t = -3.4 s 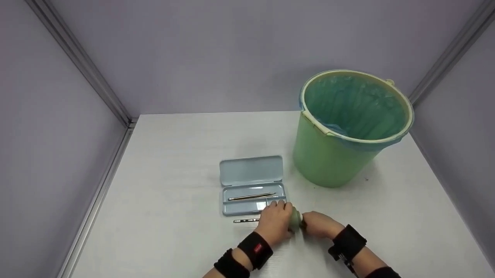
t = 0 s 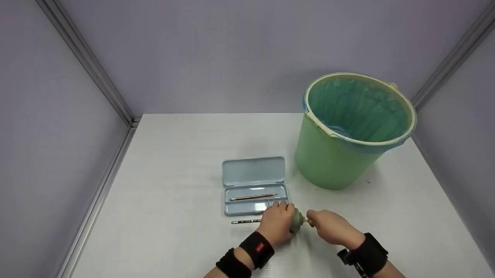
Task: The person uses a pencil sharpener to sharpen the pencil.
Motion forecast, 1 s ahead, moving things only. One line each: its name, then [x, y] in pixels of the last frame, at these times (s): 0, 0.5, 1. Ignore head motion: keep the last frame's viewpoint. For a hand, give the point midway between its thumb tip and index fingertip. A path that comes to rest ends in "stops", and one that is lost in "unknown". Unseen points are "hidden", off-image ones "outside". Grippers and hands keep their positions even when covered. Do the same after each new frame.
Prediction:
right hand: [312, 222] [307, 235] [305, 217]

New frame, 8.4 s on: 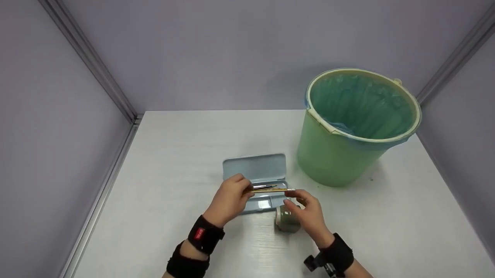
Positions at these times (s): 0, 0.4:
yellow pencil: [268, 191] [278, 192]

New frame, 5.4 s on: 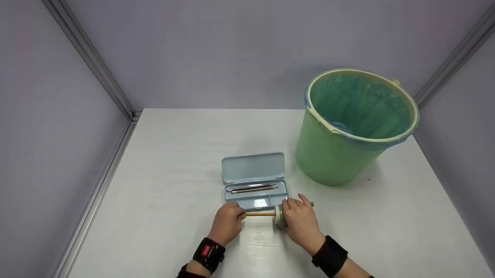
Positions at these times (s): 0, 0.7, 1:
left hand: [246, 213] [252, 207] [289, 212]
right hand: [285, 211] [295, 204] [306, 200]

